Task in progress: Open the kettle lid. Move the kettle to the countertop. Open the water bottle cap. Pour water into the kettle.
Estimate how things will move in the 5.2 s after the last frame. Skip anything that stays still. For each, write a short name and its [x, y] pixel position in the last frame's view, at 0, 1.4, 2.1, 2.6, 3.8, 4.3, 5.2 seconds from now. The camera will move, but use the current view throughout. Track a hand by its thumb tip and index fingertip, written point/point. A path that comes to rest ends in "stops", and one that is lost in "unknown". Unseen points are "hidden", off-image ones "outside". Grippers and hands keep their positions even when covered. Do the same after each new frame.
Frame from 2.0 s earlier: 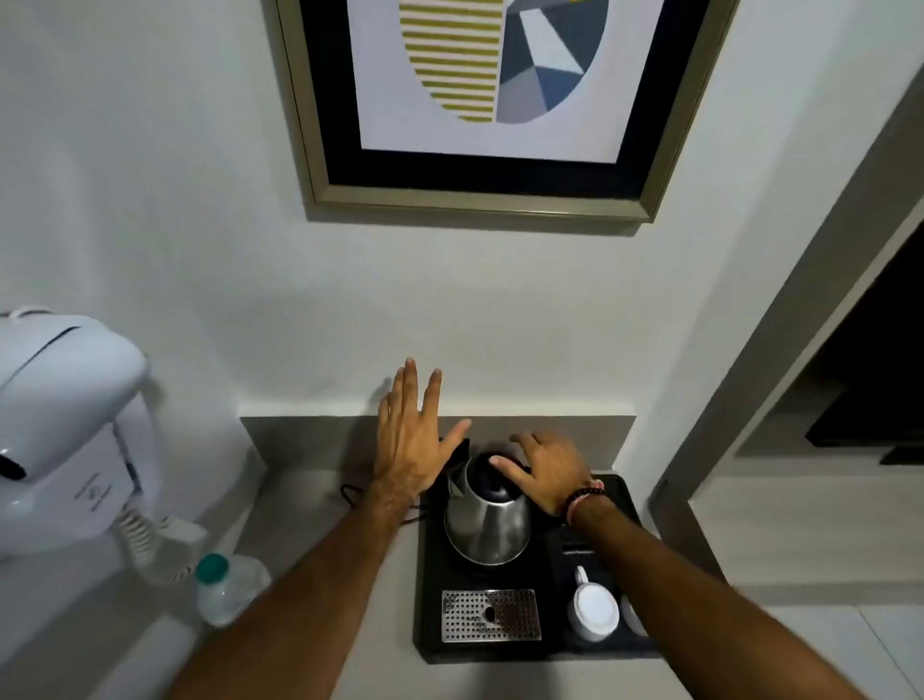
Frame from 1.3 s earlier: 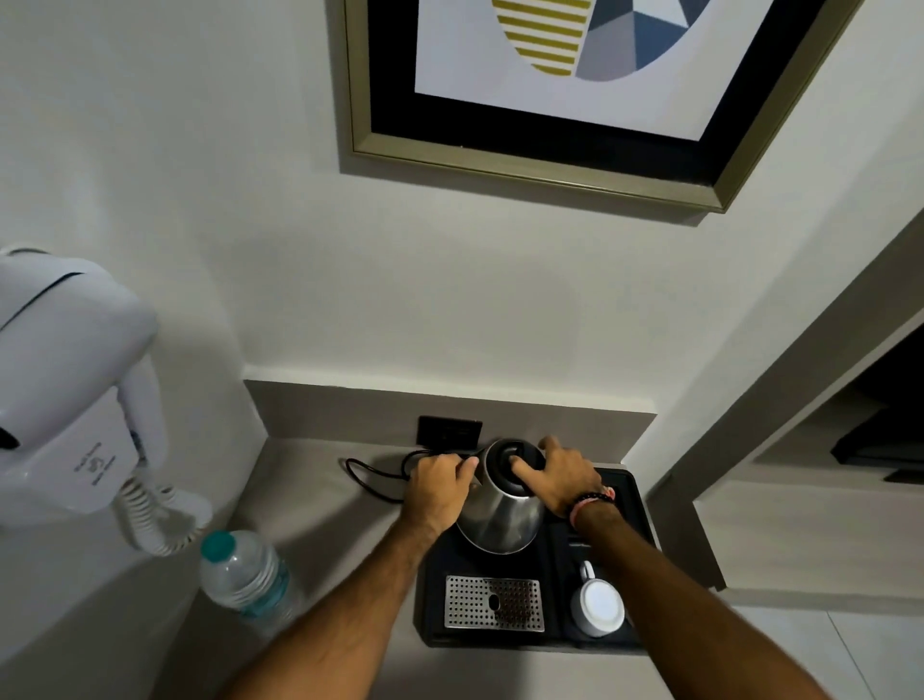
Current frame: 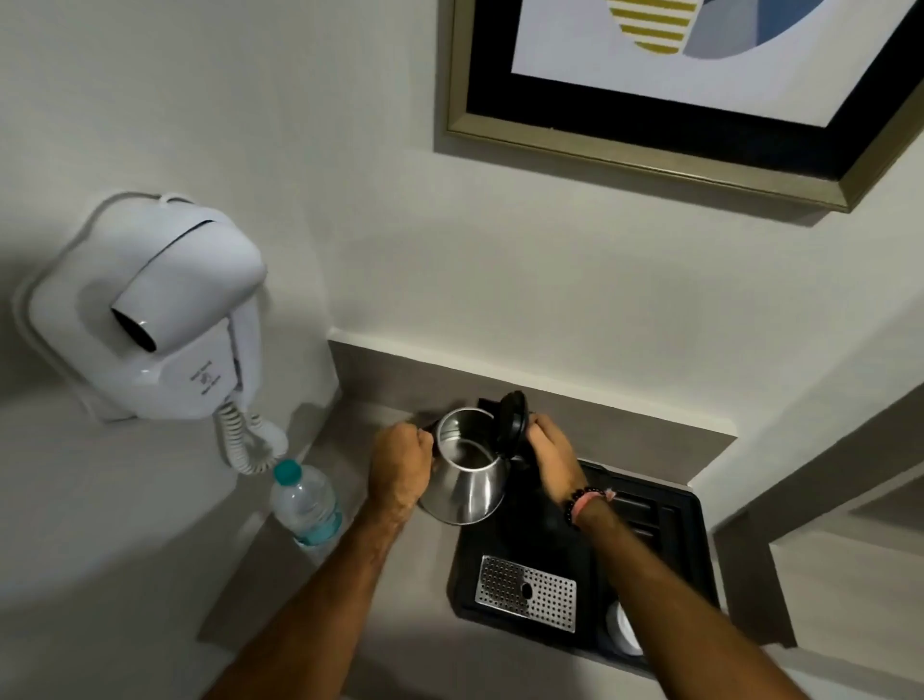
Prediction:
steel electric kettle: [468, 465] [406, 493] stops
clear plastic water bottle: [308, 508] [309, 515] [309, 514] [309, 514] [318, 524] [315, 527] [312, 531]
teal bottle cap: [287, 472] [284, 470] [351, 576] [352, 590] stops
left hand: [419, 436]/[423, 456] [291, 471]/[274, 445] [361, 590]/[346, 571] [353, 601]/[313, 587] [345, 536]/[330, 493] [339, 539]/[324, 495] [332, 545]/[317, 498]
right hand: [521, 423]/[512, 436] [445, 447]/[450, 417] [442, 447]/[456, 416] stops

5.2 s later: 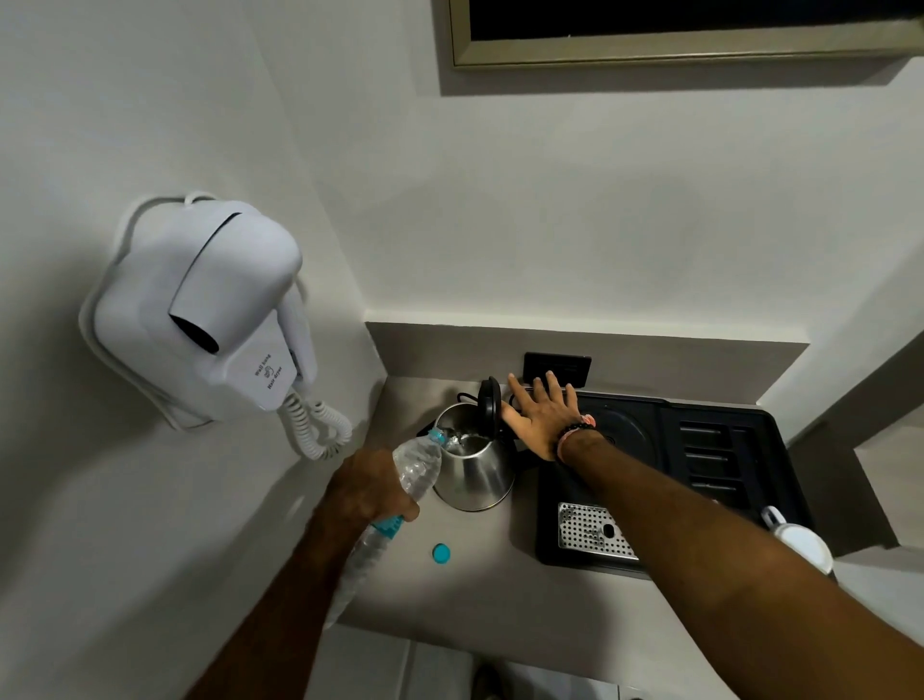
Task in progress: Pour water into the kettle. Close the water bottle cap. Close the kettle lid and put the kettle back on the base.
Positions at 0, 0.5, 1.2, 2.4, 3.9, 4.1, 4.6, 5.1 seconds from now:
clear plastic water bottle: [394, 504] [394, 503] [386, 488] [370, 508] stops
left hand: [417, 514]/[392, 472] [420, 513]/[395, 471] [417, 494]/[368, 464] [449, 548]/[450, 524] [350, 471]/[307, 453] [416, 452]/[401, 411] [450, 458]/[424, 411] [450, 413]/[399, 412]
right hand: [500, 405]/[514, 376] [501, 406]/[514, 376] [501, 405]/[511, 377] [502, 409]/[515, 380] [465, 411]/[474, 376] [458, 434]/[461, 388] [464, 448]/[469, 391] [498, 446]/[506, 396]

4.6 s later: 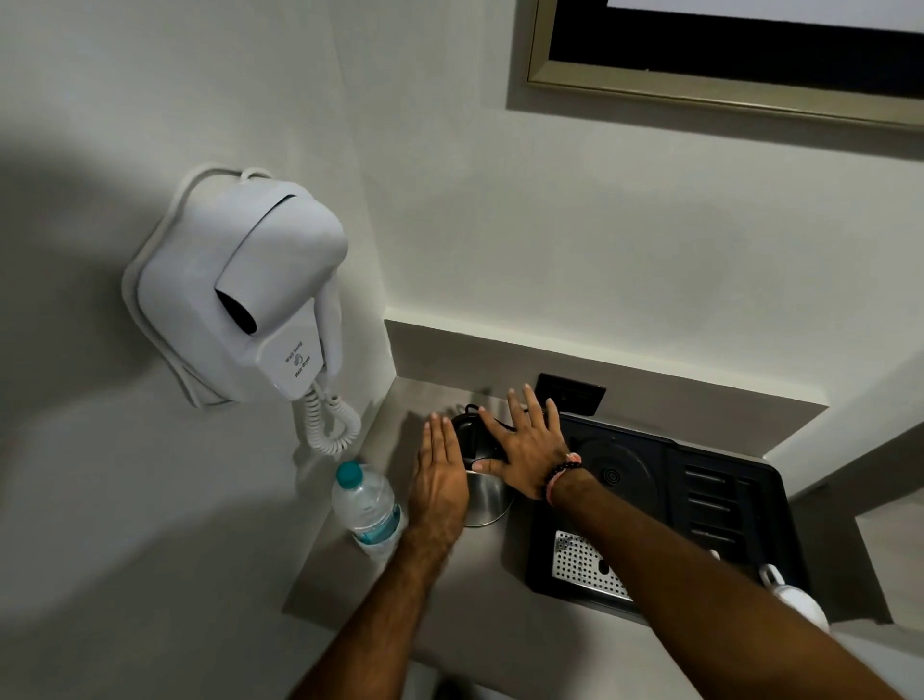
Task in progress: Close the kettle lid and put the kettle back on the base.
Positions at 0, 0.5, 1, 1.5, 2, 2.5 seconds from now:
steel electric kettle: [481, 471] [480, 471] [482, 467] [577, 426] [641, 466] [643, 468]
left hand: [456, 470]/[436, 419] [463, 425]/[410, 416] [440, 424]/[438, 430] [543, 374]/[537, 385] [617, 411]/[603, 423] [624, 415]/[600, 417]
right hand: [473, 463]/[484, 405] [506, 465]/[519, 416] [519, 458]/[520, 439] [630, 420]/[632, 396] [697, 463]/[699, 441] [700, 462]/[714, 429]

